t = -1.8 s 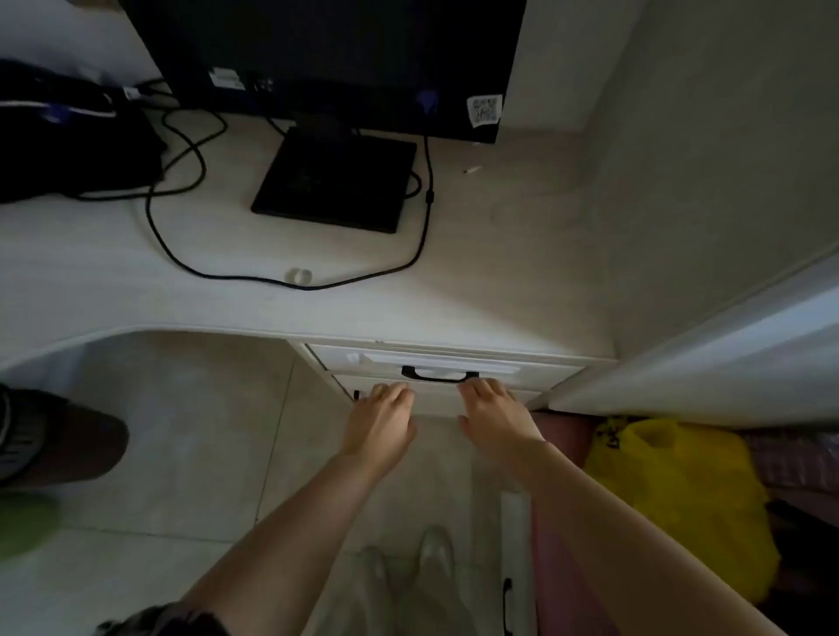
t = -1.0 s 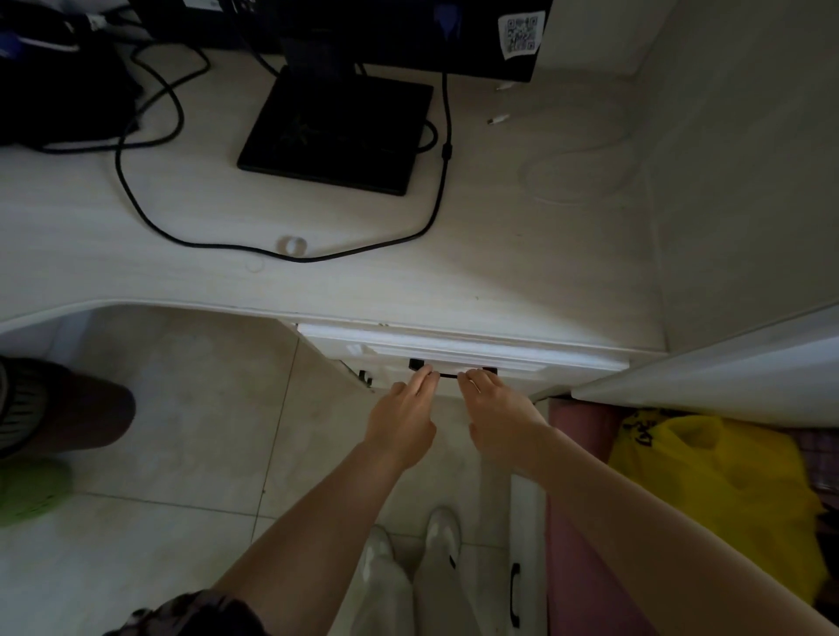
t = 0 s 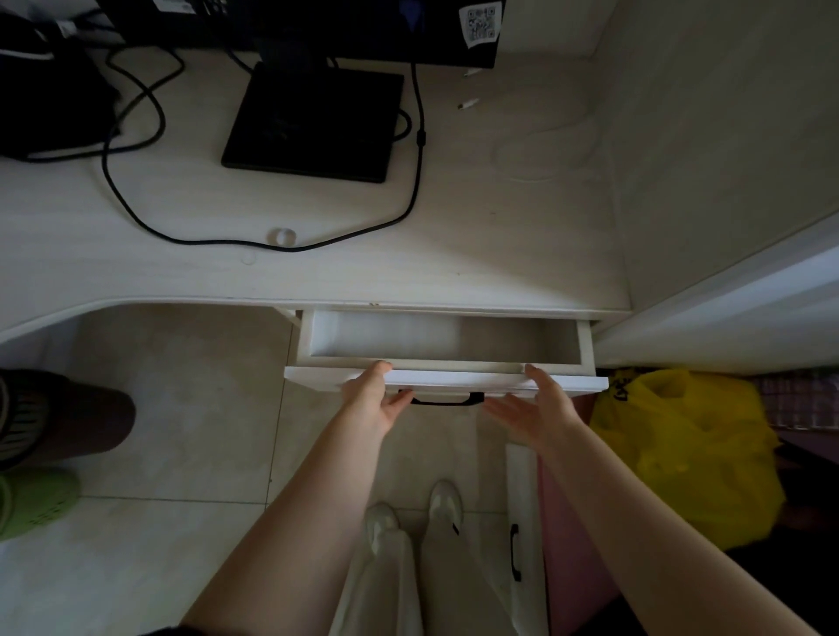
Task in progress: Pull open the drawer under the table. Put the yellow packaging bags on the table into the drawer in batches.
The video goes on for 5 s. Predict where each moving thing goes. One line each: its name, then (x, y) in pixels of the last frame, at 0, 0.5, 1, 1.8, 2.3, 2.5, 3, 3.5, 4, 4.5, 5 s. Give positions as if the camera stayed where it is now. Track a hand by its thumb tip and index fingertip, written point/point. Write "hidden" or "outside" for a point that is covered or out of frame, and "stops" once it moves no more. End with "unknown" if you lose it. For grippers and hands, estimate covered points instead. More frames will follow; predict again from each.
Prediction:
white drawer with black handle: (446, 355) (446, 376) (442, 393) (446, 408) (453, 399) (453, 399) hidden hidden hidden hidden hidden
left hand: (397, 366)/(387, 367) (395, 425)/(389, 426) (390, 470)/(384, 467) (322, 515)/(336, 509) (10, 586)/(20, 567) outside outside outside outside outside outside
right hand: (518, 366)/(516, 377) (525, 427)/(519, 434) (517, 476)/(526, 476) (480, 496)/(480, 510) (135, 510)/(176, 467) outside/(43, 472) outside outside outside outside outside

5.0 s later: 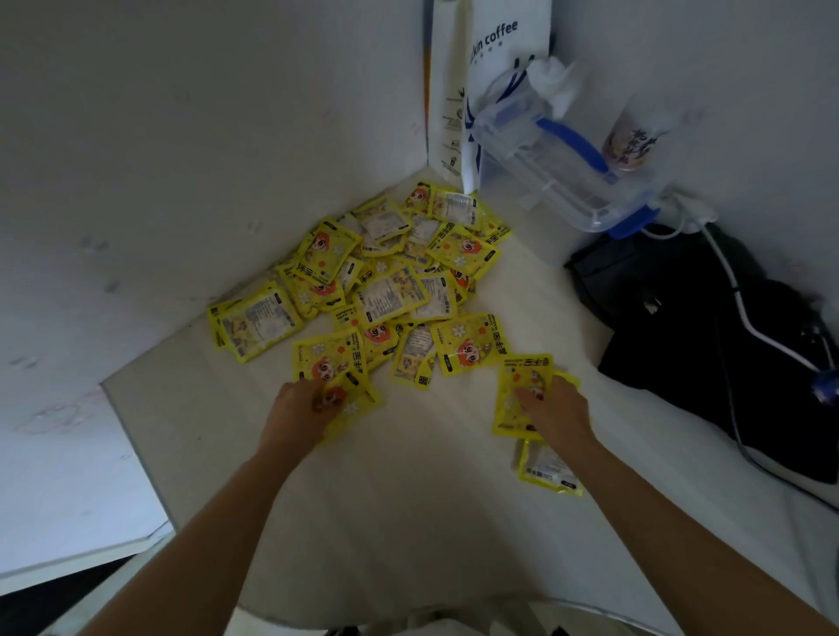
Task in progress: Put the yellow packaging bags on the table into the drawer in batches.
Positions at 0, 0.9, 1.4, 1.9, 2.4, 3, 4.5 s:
bunch of yellow packets: (343, 400) (340, 370) (345, 396) (459, 347) (472, 351) (467, 350) outside
bunch of yellow packets: (532, 397) (543, 394) (547, 397) (571, 444) (556, 442) (556, 443) outside
left hand: (339, 400)/(319, 409) (342, 362)/(326, 357) (344, 397)/(345, 382) (460, 347)/(452, 322) (483, 348)/(468, 332) (480, 350)/(475, 333) outside
right hand: (520, 386)/(532, 395) (538, 391)/(570, 379) (533, 390)/(548, 396) (571, 440)/(578, 439) (559, 440)/(577, 436) (554, 436)/(565, 439) outside

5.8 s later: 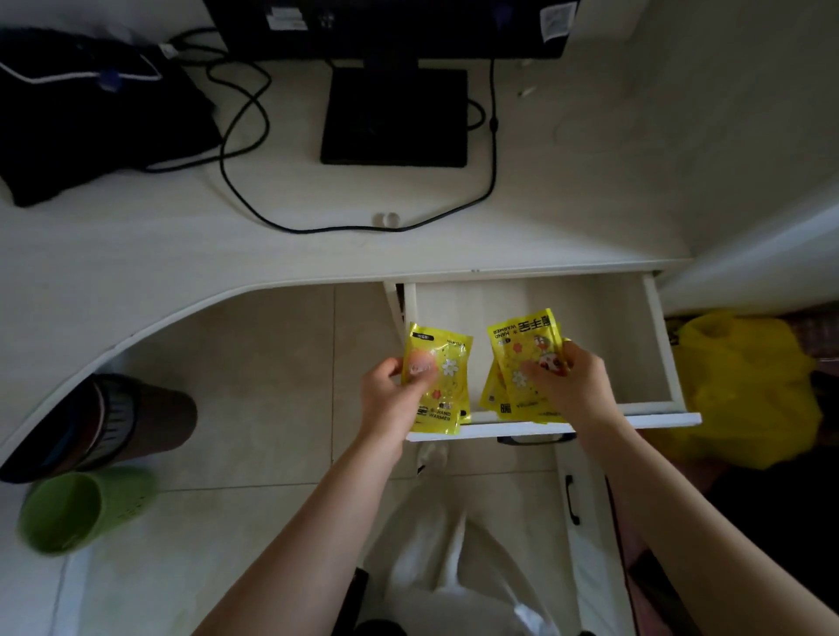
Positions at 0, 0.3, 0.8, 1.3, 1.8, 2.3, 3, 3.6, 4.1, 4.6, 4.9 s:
bunch of yellow packets: (437, 379) (455, 359) (471, 366) (470, 372) (473, 367) (456, 382) (456, 382) hidden hidden hidden hidden
bunch of yellow packets: (528, 365) (525, 346) (522, 360) (514, 363) (513, 361) (513, 361) (513, 361) hidden hidden hidden hidden
left hand: (439, 370)/(426, 369) (458, 352)/(447, 351) (474, 358)/(465, 361) (470, 370)/(457, 363) (480, 357)/(449, 342) (389, 392)/(383, 376) (46, 614)/(44, 588) outside outside outside outside
right hand: (524, 366)/(532, 358) (525, 344)/(535, 341) (521, 358)/(529, 354) (519, 362)/(527, 351) (550, 357)/(547, 344) (442, 370)/(430, 350) (100, 578)/(91, 544) outside outside outside outside

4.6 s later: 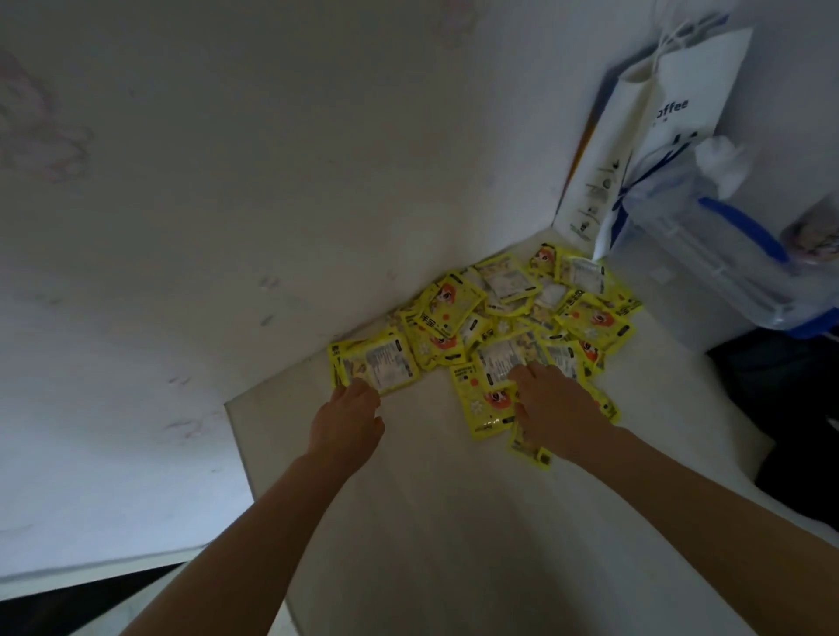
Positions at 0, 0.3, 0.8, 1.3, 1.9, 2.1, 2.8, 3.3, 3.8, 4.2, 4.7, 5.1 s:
bunch of yellow packets: (380, 363) (385, 362) (384, 362) (371, 377) (370, 370) (371, 372) (382, 381) (393, 402) (455, 374) (485, 375) (465, 385) (461, 439)
bunch of yellow packets: (509, 359) (509, 357) (506, 361) (522, 364) (493, 398) (492, 401) (483, 400) (481, 404) (545, 374) (548, 377) (556, 388) (592, 443)
left hand: (378, 413)/(375, 399) (379, 381)/(372, 348) (388, 377)/(376, 344) (369, 383)/(368, 354) (365, 373)/(367, 342) (362, 379)/(368, 348) (377, 387)/(374, 343) (400, 412)/(382, 346) (461, 384)/(446, 369) (486, 384)/(480, 366) (478, 385)/(463, 385) (477, 440)/(469, 433)
right hand: (521, 401)/(517, 383) (504, 369)/(511, 336) (504, 369)/(501, 323) (516, 373)/(523, 336) (483, 387)/(514, 371) (486, 388)/(517, 378) (474, 391)/(498, 371) (472, 404)/(480, 371) (545, 372)/(559, 351) (539, 371)/(554, 352) (547, 372)/(563, 348) (581, 423)/(604, 406)

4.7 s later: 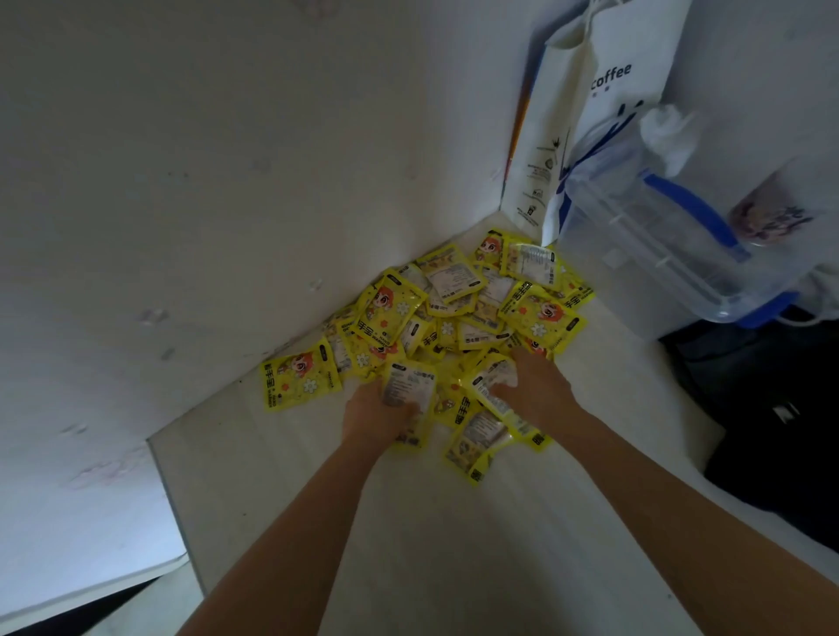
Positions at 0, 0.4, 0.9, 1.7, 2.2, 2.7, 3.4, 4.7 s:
bunch of yellow packets: (406, 400) (397, 499) outside hidden hidden hidden outside hidden
bunch of yellow packets: (502, 396) (544, 499) outside hidden hidden hidden outside hidden
left hand: (418, 402)/(404, 402) (410, 473)/(402, 465) outside outside unknown
right hand: (490, 382)/(508, 352) (517, 448)/(544, 423) outside outside unknown

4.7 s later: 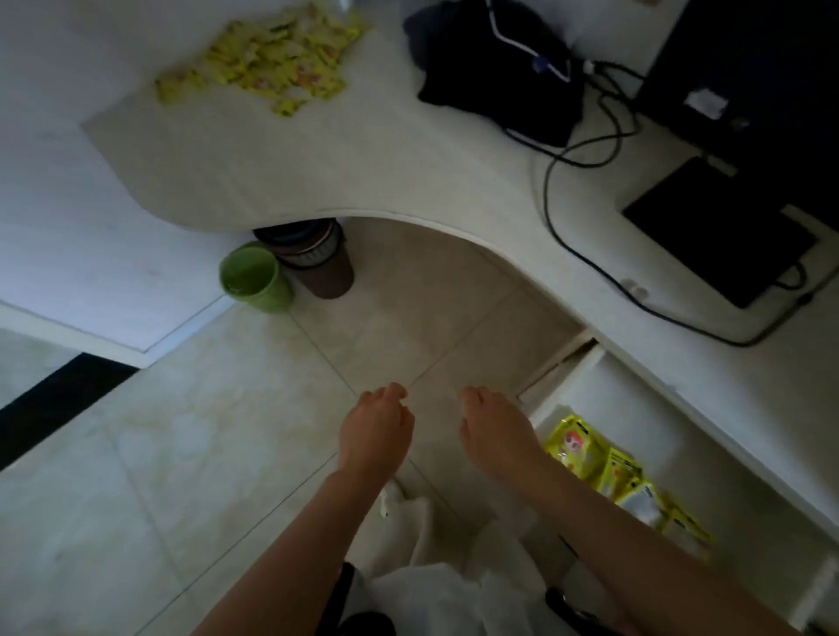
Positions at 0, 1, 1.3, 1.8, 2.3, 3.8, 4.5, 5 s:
bunch of yellow packets: (181, 84) (181, 84) (181, 84) (181, 84) (185, 85) (231, 40) (241, 46) (234, 37)
bunch of yellow packets: (290, 100) (290, 100) (290, 100) (290, 100) (288, 101) (299, 63) (298, 77) (298, 70)
left hand: (403, 399)/(405, 386) (203, 167)/(203, 165) (191, 133)/(193, 132) (169, 94)/(175, 98) (185, 87)/(183, 74) (227, 38)/(220, 36) (237, 51)/(231, 44) (236, 50)/(223, 31)
right hand: (464, 416)/(461, 393) (282, 150)/(283, 139) (268, 105)/(271, 96) (282, 92)/(280, 89) (297, 109)/(298, 102) (299, 69)/(298, 58) (305, 93)/(301, 76) (294, 76)/(303, 68)

